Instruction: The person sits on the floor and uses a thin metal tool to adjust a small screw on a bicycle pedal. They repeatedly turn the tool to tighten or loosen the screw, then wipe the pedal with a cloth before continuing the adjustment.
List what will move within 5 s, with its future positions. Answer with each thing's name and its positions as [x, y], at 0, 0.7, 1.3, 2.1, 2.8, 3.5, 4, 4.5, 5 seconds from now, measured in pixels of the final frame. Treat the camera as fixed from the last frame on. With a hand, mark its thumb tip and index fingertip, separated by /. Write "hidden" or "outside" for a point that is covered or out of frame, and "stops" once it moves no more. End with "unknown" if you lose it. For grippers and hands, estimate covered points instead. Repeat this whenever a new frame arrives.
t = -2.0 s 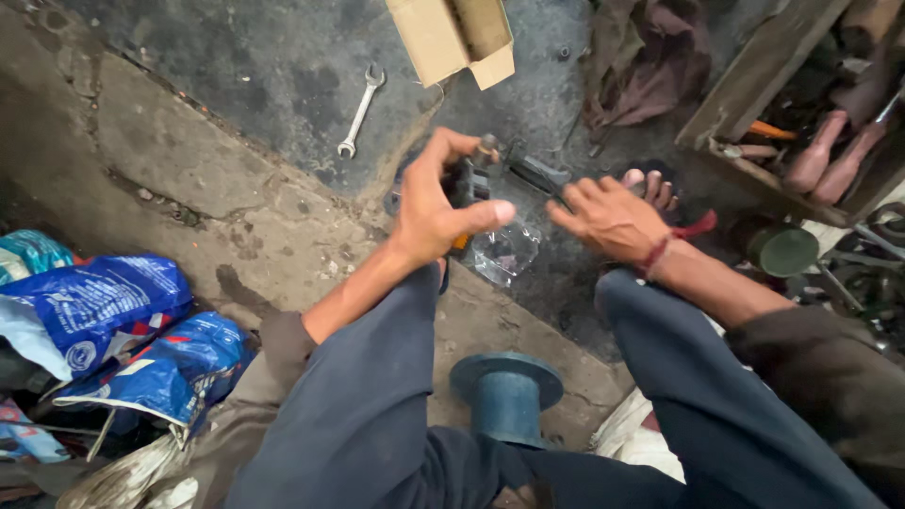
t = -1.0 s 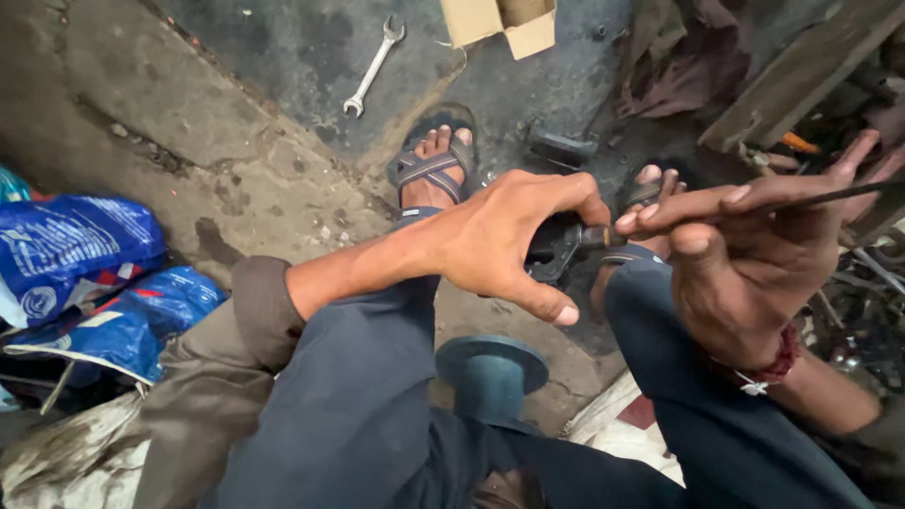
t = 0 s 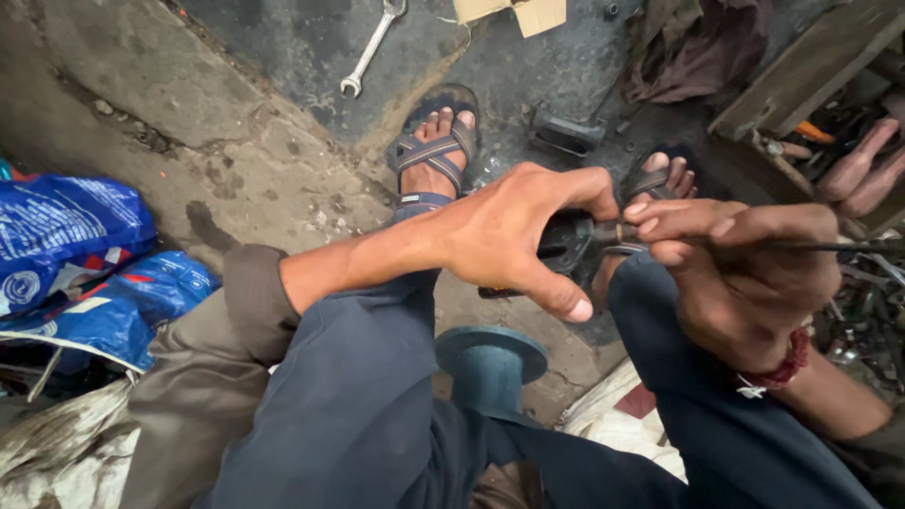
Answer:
black bicycle pedal with orange reflector: [557, 247] [561, 250] [569, 246] [573, 246] [578, 248] [576, 245] [573, 247] [560, 254] [561, 257]
long thin metal tool: [781, 246] [770, 234] [767, 206] [768, 225] [767, 214] [774, 220] [774, 236] [783, 238] [776, 297]
left hand: [577, 316]/[601, 226] [582, 313]/[603, 229] [589, 304]/[604, 212] [592, 304]/[603, 213] [602, 304]/[613, 210] [599, 302]/[602, 211] [593, 303]/[597, 223] [589, 299]/[600, 239] [600, 300]/[623, 252]
right hand: [669, 230]/[729, 226] [655, 230]/[715, 219] [652, 211]/[718, 200] [646, 214]/[705, 209] [652, 209]/[714, 203] [655, 214]/[717, 206] [651, 210]/[707, 210] [659, 217]/[719, 219] [658, 255]/[704, 260]

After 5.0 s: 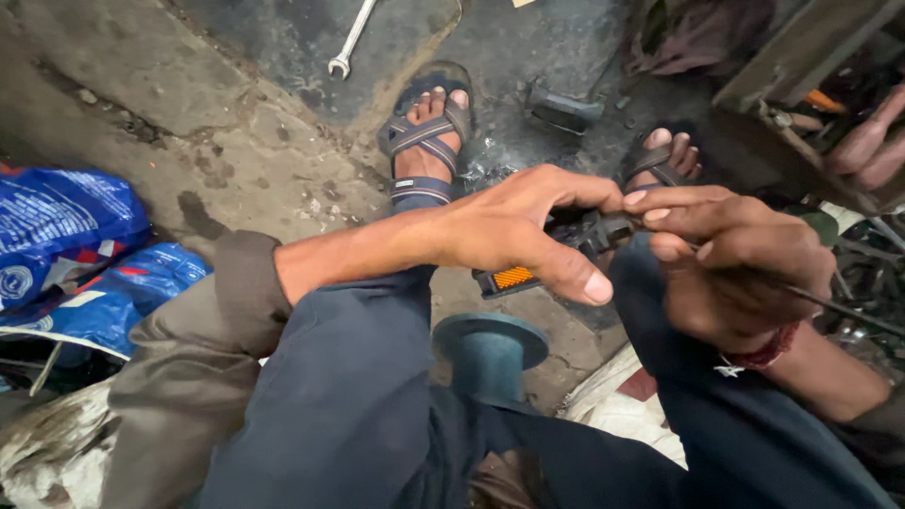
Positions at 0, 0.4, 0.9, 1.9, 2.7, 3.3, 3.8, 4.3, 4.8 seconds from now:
long thin metal tool: [781, 286] [776, 283] [788, 286] [780, 302] [778, 304] [783, 310] [772, 345] [752, 347] [751, 348]
left hand: [596, 292]/[621, 240] [584, 292]/[612, 248] [561, 292]/[612, 274] [568, 294]/[617, 265] [590, 305]/[621, 248] [574, 306]/[617, 258] [587, 306]/[621, 246] [587, 309]/[618, 236] [576, 296]/[608, 246]
right hand: [656, 243]/[705, 247] [664, 252]/[704, 257] [685, 259]/[755, 258] [685, 261]/[749, 262] [666, 253]/[733, 260] [673, 268]/[756, 267] [648, 267]/[712, 289] [635, 248]/[687, 272] [637, 265]/[691, 283]

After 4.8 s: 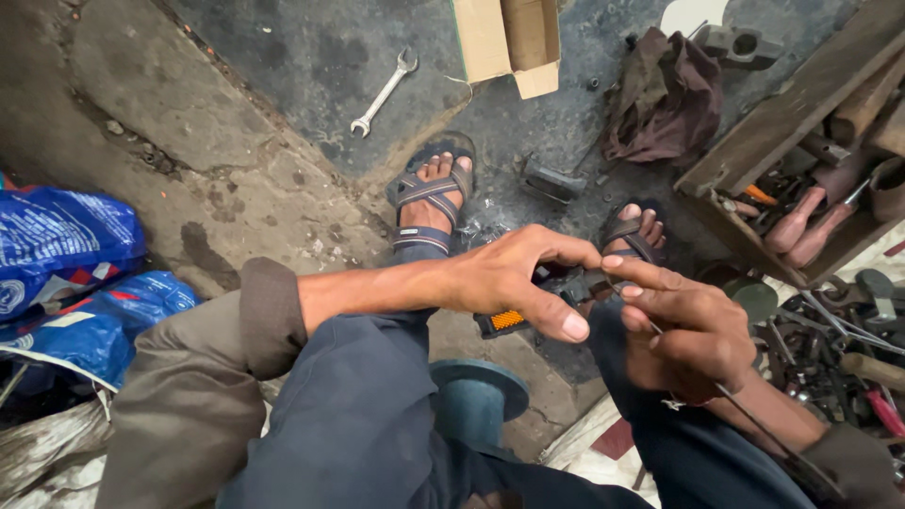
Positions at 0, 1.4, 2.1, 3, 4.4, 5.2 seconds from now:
black bicycle pedal with orange reflector: [549, 291] [562, 299] [565, 290] [566, 272] [557, 284] [559, 289]
long thin metal tool: [714, 382] [754, 312] [656, 310] [766, 323] [743, 334] [730, 357]
left hand: [573, 332]/[597, 295] [575, 367]/[611, 278] [580, 348]/[607, 256] [577, 323]/[590, 241] [578, 331]/[589, 286] [581, 337]/[595, 298]
right hand: [622, 311]/[666, 327] [720, 305]/[726, 273] [615, 275]/[628, 258] [690, 277]/[679, 251] [630, 268]/[645, 274] [629, 282]/[651, 291]

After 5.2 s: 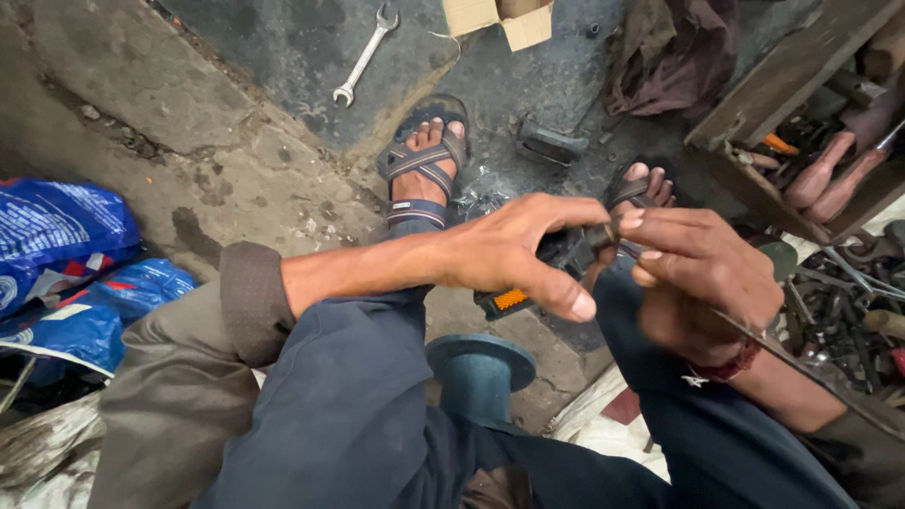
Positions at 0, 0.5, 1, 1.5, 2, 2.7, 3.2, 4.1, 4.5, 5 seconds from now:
black bicycle pedal with orange reflector: [553, 260] [551, 261] [549, 263] [554, 264] [564, 266] [562, 276] [559, 275] stops
long thin metal tool: [742, 329] [722, 349] [710, 363] [706, 368] [710, 379] [680, 382] [710, 376] [723, 376] stops
left hand: [577, 312]/[594, 268] [581, 317]/[592, 258] [579, 319]/[589, 257] [584, 324]/[607, 246] [587, 331]/[613, 250] [581, 332]/[640, 229] [576, 341]/[623, 249] [569, 346]/[622, 259] [565, 345]/[612, 278] [576, 347]/[623, 258]
right hand: [629, 250]/[652, 260] [618, 261]/[641, 262] [611, 257]/[646, 258] [621, 286]/[641, 267] [624, 298]/[661, 280] [621, 283]/[639, 279] [626, 304]/[659, 290] [637, 305]/[669, 290] [634, 294]/[655, 288] [634, 311]/[654, 293]

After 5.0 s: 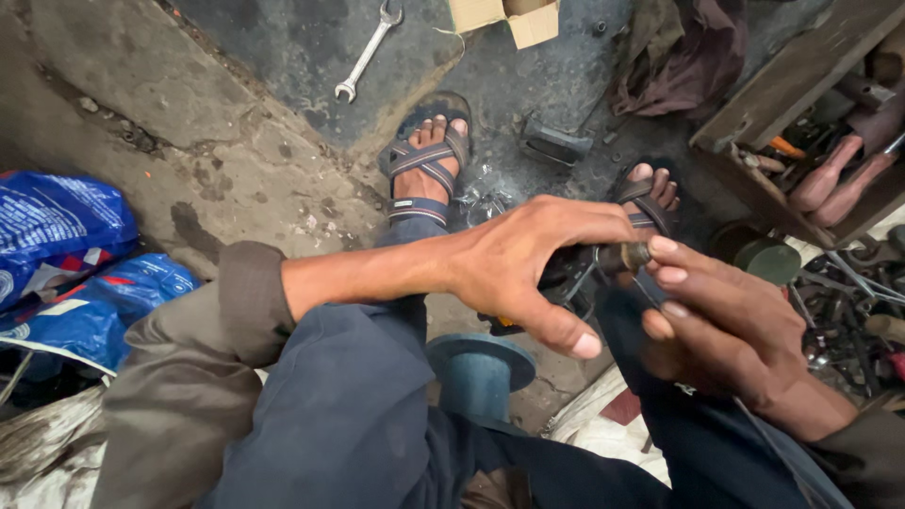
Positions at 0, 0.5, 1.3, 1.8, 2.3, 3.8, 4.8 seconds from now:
black bicycle pedal with orange reflector: [560, 280] [561, 277] [565, 277] [559, 279] [557, 279] [518, 289] [514, 308]
long thin metal tool: [725, 387] [697, 384] [700, 371] [717, 373] [718, 382] [723, 252] [723, 253]
left hand: [581, 352]/[629, 262] [582, 351]/[627, 255] [584, 347]/[630, 247] [575, 347]/[632, 240] [573, 349]/[616, 259] [553, 323]/[571, 316] [573, 335]/[563, 326]
right hand: [640, 315]/[660, 298] [630, 300]/[652, 298] [632, 287]/[653, 282] [625, 306]/[640, 284] [625, 316]/[637, 286] [656, 273]/[687, 240] [620, 285]/[652, 276]

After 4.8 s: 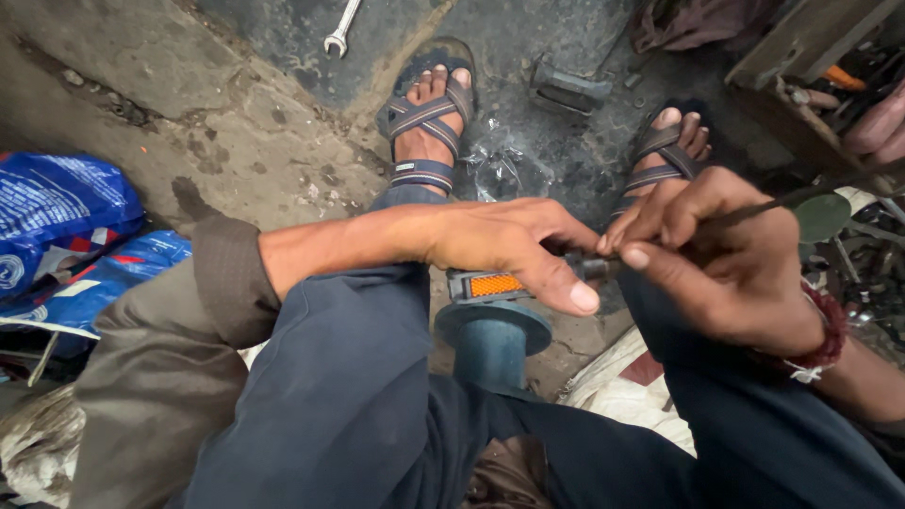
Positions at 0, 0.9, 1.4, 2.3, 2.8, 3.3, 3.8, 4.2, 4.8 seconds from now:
black bicycle pedal with orange reflector: [518, 277] [518, 267] [545, 261] [519, 217] [520, 220] [527, 212] [516, 232] [515, 239] [507, 254]
long thin metal tool: [764, 208] [751, 198] [765, 215] [787, 187] [784, 167] [766, 190] [764, 205] [753, 244] [734, 233]
left hand: [582, 306]/[574, 296] [599, 284]/[572, 291] [569, 329]/[586, 238] [577, 154]/[601, 197] [559, 167]/[593, 179] [570, 151]/[601, 177] [576, 185]/[603, 203] [576, 180]/[600, 184] [580, 216]/[571, 240]
right hand: [638, 249]/[677, 237] [627, 238]/[668, 232] [628, 232]/[664, 240] [690, 183]/[717, 172] [672, 181]/[684, 168] [654, 175]/[671, 163] [667, 180]/[715, 165] [630, 216]/[672, 208] [614, 208]/[643, 212]

